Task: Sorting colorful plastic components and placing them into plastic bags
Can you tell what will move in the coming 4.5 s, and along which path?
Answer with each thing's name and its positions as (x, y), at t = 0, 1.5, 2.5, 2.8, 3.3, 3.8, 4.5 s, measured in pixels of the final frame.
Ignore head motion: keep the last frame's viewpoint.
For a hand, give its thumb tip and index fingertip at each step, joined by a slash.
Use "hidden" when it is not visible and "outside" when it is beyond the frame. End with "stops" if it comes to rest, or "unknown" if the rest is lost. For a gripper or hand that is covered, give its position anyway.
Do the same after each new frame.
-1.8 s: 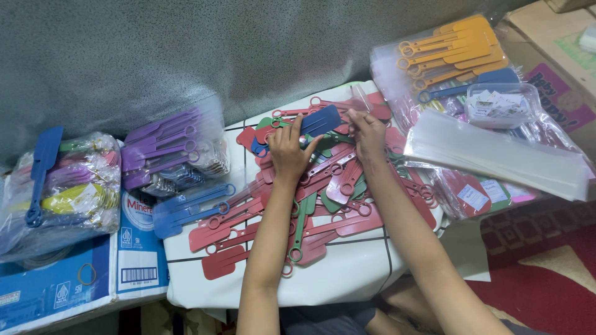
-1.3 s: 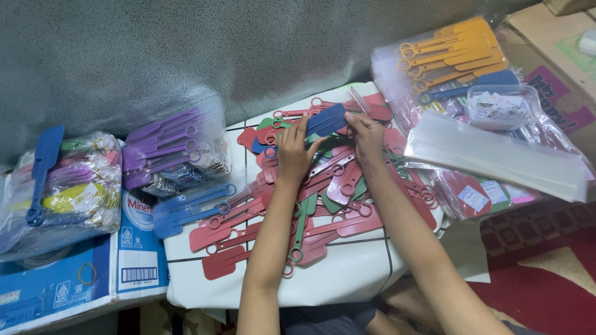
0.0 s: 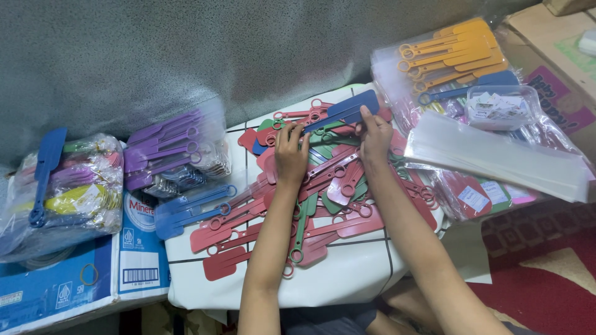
blue plastic spatula: (333, 116) (338, 113) (348, 113) (348, 113) (358, 106) stops
clear plastic sleeve: (382, 98) (377, 97) (366, 103) (363, 104) stops
right hand: (362, 106)/(361, 125) (366, 114)/(408, 94) (369, 114)/(401, 96) (367, 115)/(399, 95) (358, 117)/(390, 95) stops

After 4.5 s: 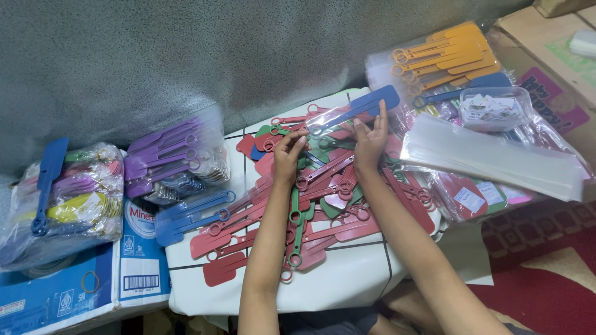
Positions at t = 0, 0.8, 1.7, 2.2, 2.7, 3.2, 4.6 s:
blue plastic spatula: (357, 111) (366, 103) (379, 94) (447, 50) (462, 72) (474, 90) (464, 95)
clear plastic sleeve: (355, 112) (357, 109) (367, 102) (429, 48) (449, 72) (466, 92) (453, 98)
left hand: (304, 137)/(306, 131) (315, 143)/(316, 127) (320, 146)/(320, 146) (315, 145)/(313, 153) (318, 146)/(317, 154) (310, 142)/(311, 148) (299, 143)/(295, 143)
right hand: (356, 121)/(386, 100) (348, 125)/(376, 102) (356, 122)/(384, 97) (434, 82)/(456, 46) (467, 69)/(471, 77) (430, 84)/(429, 80) (322, 157)/(329, 125)

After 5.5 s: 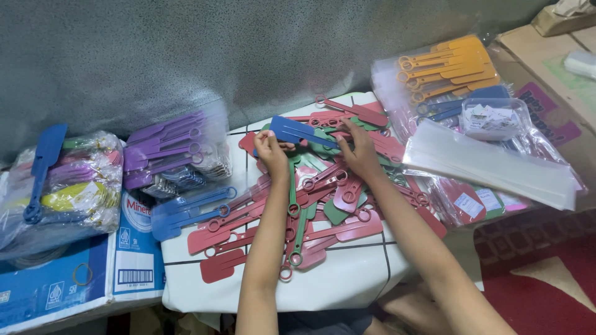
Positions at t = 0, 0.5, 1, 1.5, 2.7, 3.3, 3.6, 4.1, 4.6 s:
blue plastic spatula: (308, 135) (318, 125) (318, 126) stops
left hand: (269, 134)/(268, 133) (278, 130)/(280, 130) (292, 130)/(277, 129) (314, 132)/(313, 115) (261, 134)/(279, 142) (318, 135)/(315, 114) (333, 144)/(329, 119) (319, 134)/(276, 114) (275, 128)/(277, 121)
right hand: (338, 136)/(339, 118) (353, 125)/(353, 122) (354, 126)/(353, 128) (358, 125)/(355, 128) stops

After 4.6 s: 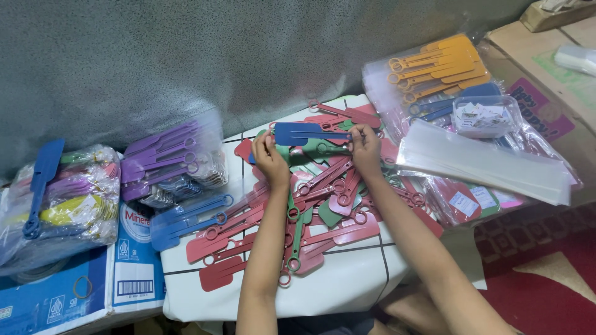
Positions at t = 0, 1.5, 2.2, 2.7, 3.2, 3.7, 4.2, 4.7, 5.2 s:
blue plastic spatula: (315, 134) (319, 126) (309, 132) (314, 122) (314, 129) (312, 133) (308, 134) (309, 138) (311, 140)
left hand: (266, 137)/(268, 129) (283, 139)/(279, 135) (263, 136)/(266, 141) (259, 142)/(272, 131) (309, 141)/(303, 122) (296, 135)/(263, 122) (299, 137)/(268, 129) (266, 139)/(272, 137) (287, 139)/(280, 134)
right hand: (353, 128)/(347, 132) (336, 137)/(337, 117) (344, 130)/(346, 130) (357, 124)/(352, 133) (354, 124)/(350, 132) (354, 124)/(350, 133) (347, 127)/(346, 135) (347, 128)/(345, 135) (354, 127)/(348, 133)

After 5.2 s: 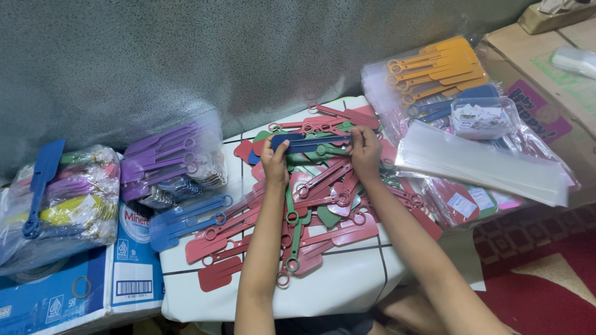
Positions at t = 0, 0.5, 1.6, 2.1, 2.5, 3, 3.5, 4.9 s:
blue plastic spatula: (312, 141) (312, 143) (318, 142) (321, 123) (325, 124) (323, 129) (324, 129) (317, 127)
left hand: (288, 140)/(281, 135) (289, 143)/(284, 140) (291, 140)/(292, 137) (294, 141)/(293, 130) (300, 142)/(299, 131) (290, 140)/(290, 130) (289, 141)/(288, 134) (290, 142)/(268, 130)
right hand: (354, 128)/(348, 134) (353, 128)/(349, 134) (361, 124)/(356, 126) (339, 141)/(338, 142) (310, 163)/(304, 143) (332, 139)/(339, 119) (347, 132)/(361, 113) (343, 139)/(336, 133)

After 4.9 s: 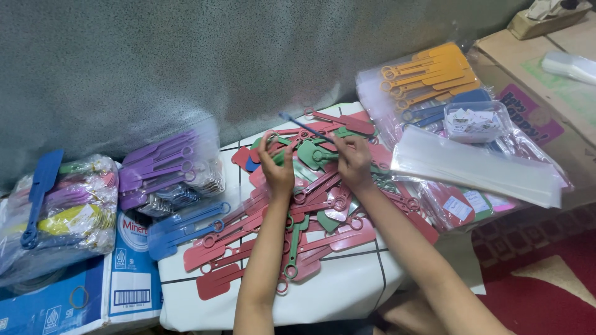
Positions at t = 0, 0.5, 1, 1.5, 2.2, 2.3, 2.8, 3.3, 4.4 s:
blue plastic spatula: (315, 131) (306, 154) (313, 163) (312, 167) (314, 182) (314, 184) (316, 182) (326, 163) (317, 150)
left hand: (288, 147)/(266, 135) (284, 143)/(284, 153) (291, 144)/(288, 161) (267, 145)/(294, 152) (286, 146)/(300, 175) (291, 147)/(302, 176) (297, 150)/(311, 163) (323, 166)/(316, 150) (310, 154)/(290, 131)
right hand: (340, 143)/(333, 137) (329, 149)/(325, 150) (344, 148)/(341, 137) (341, 147)/(336, 146) (336, 164)/(330, 158) (335, 166)/(329, 160) (339, 158)/(330, 156) (378, 135)/(357, 139) (326, 163)/(340, 123)

